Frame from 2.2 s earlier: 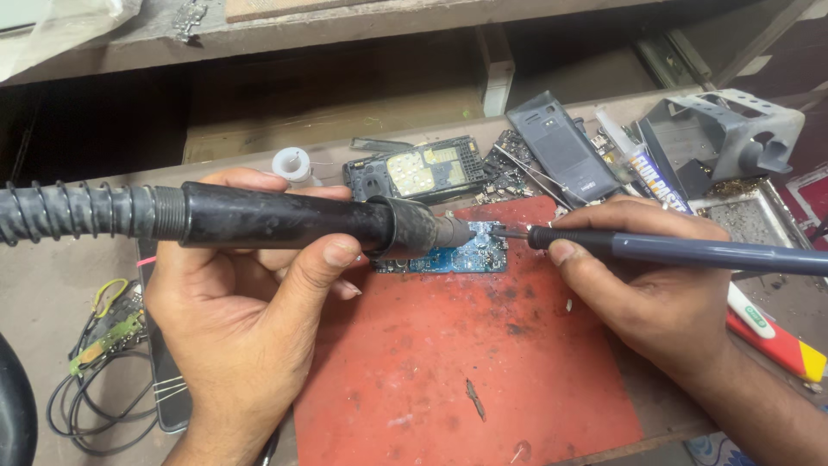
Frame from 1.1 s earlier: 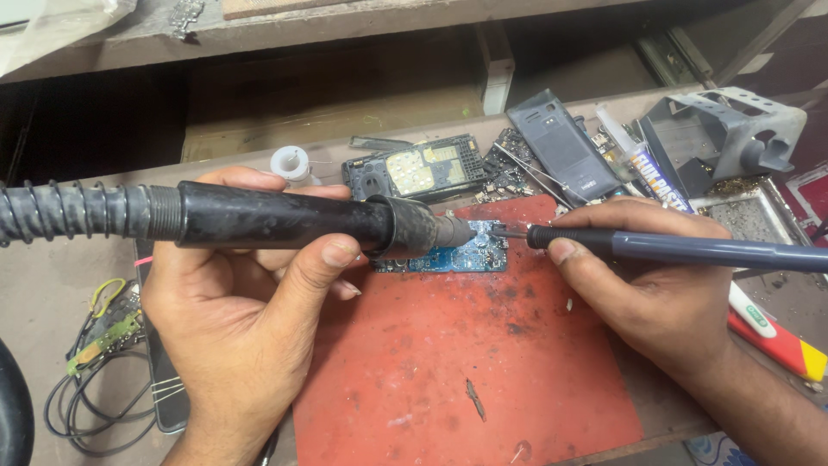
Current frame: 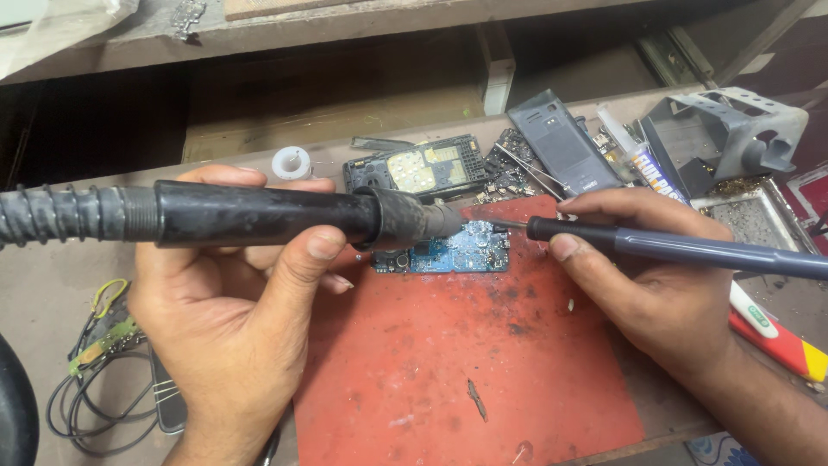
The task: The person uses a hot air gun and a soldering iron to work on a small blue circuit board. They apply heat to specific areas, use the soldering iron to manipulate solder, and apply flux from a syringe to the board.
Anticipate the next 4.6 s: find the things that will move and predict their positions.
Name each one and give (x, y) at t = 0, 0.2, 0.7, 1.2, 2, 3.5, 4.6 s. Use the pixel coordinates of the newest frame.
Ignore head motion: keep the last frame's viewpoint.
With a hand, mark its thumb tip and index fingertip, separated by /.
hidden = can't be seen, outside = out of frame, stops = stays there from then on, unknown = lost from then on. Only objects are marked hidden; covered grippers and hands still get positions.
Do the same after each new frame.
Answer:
black hot air gun: (242, 215) (243, 213) (245, 214) (245, 216) (247, 216) (217, 209) (210, 210)
blue-gray soldering iron: (660, 246) (650, 244) (646, 245) (648, 246) (646, 245) (642, 254) (636, 257)
left hand: (325, 226)/(256, 173) (329, 228)/(260, 172) (327, 229)/(261, 177) (329, 229)/(261, 175) (332, 224)/(264, 173) (306, 216)/(203, 146) (303, 209)/(197, 145)
right hand: (564, 239)/(569, 208) (552, 245)/(548, 220) (549, 246)/(545, 224) (550, 247)/(544, 225) (549, 246)/(544, 222) (548, 262)/(544, 230) (542, 264)/(539, 230)

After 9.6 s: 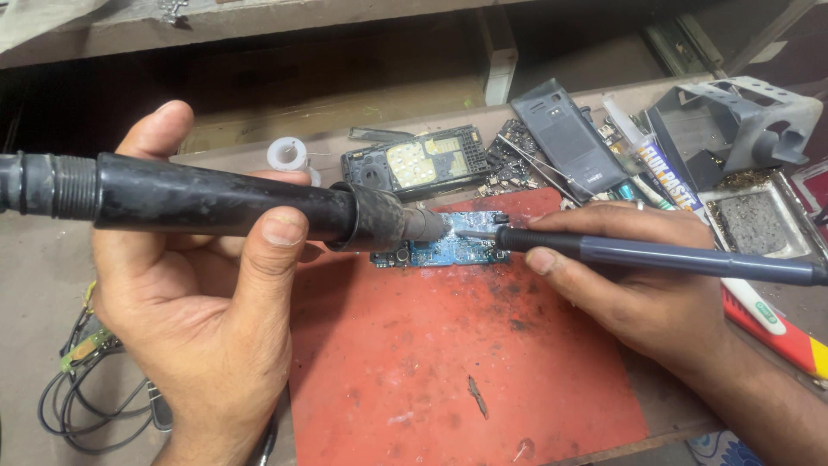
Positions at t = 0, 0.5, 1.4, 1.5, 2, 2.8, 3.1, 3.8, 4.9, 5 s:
blue-gray soldering iron: (637, 254) (631, 249) (630, 250) (630, 250) (633, 250) (631, 251) (632, 249) (650, 259) (649, 274) (648, 273)
left hand: (296, 206)/(179, 127) (298, 203)/(178, 126) (289, 202)/(170, 122) (291, 206)/(165, 121) (299, 201)/(170, 127) (293, 204)/(166, 128) (289, 209)/(167, 131) (284, 214)/(164, 130) (295, 221)/(178, 137) (296, 222)/(178, 137)
right hand: (541, 259)/(537, 225) (535, 251)/(530, 217) (535, 254)/(529, 218) (535, 254)/(530, 217) (539, 250)/(534, 216) (536, 255)/(532, 220) (537, 253)/(532, 219) (553, 267)/(550, 245) (553, 282)/(543, 247) (553, 282)/(542, 246)

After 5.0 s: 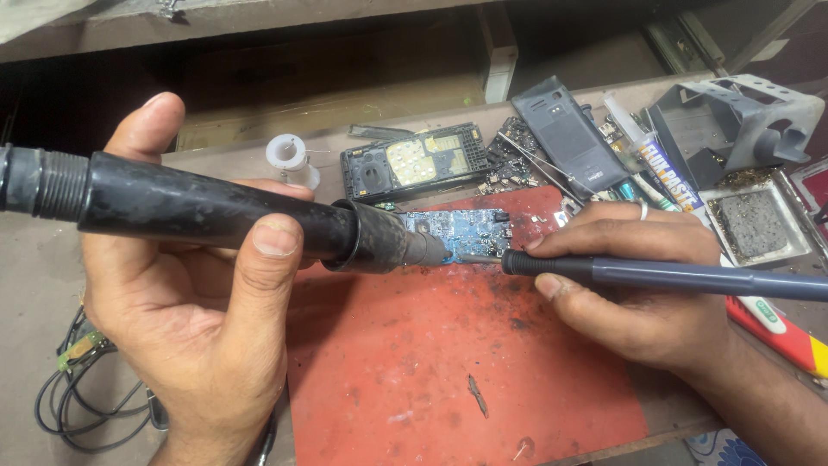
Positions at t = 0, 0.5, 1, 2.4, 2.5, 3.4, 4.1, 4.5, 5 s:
blue-gray soldering iron: (648, 274) (647, 273) (649, 273) (640, 273) (639, 272) (632, 272) stops
left hand: (292, 221)/(172, 133) (296, 214)/(175, 131) (294, 212)/(172, 129) (292, 214)/(176, 127) (294, 214)/(177, 123) (288, 218)/(165, 117) (286, 216)/(164, 112) (287, 215)/(168, 113) (287, 214)/(165, 119)
right hand: (552, 282)/(542, 246) (551, 280)/(541, 244) (552, 280)/(541, 245) (547, 283)/(537, 248) (546, 282)/(536, 247) (539, 281)/(533, 249) (540, 279)/(530, 244) stops

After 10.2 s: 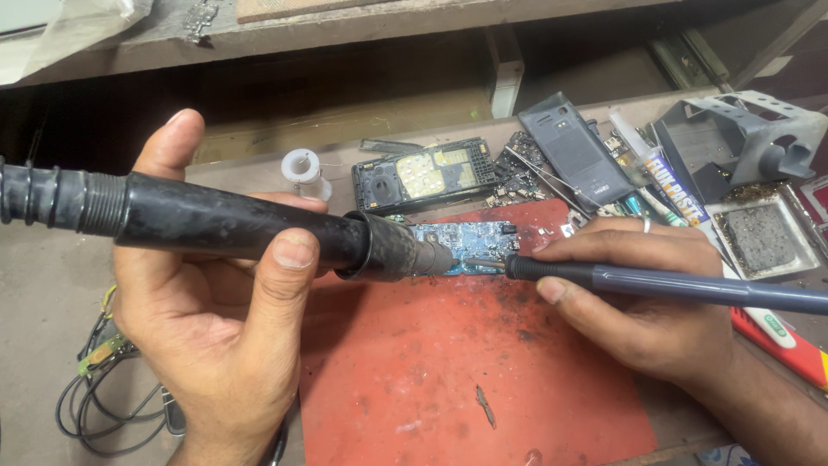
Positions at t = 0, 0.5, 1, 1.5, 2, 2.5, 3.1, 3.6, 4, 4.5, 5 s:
black hot air gun: (220, 221) (219, 221) (220, 220) (222, 220) (216, 220) (220, 219) (220, 219) (222, 219) (222, 219) (176, 210) (196, 214)
left hand: (308, 227)/(193, 140) (305, 228)/(192, 140) (306, 224)/(188, 139) (306, 224)/(192, 138) (302, 219)/(187, 139) (307, 221)/(189, 135) (309, 221)/(189, 135) (310, 222)/(191, 137) (306, 221)/(191, 137) (273, 218)/(151, 134) (289, 225)/(164, 135)

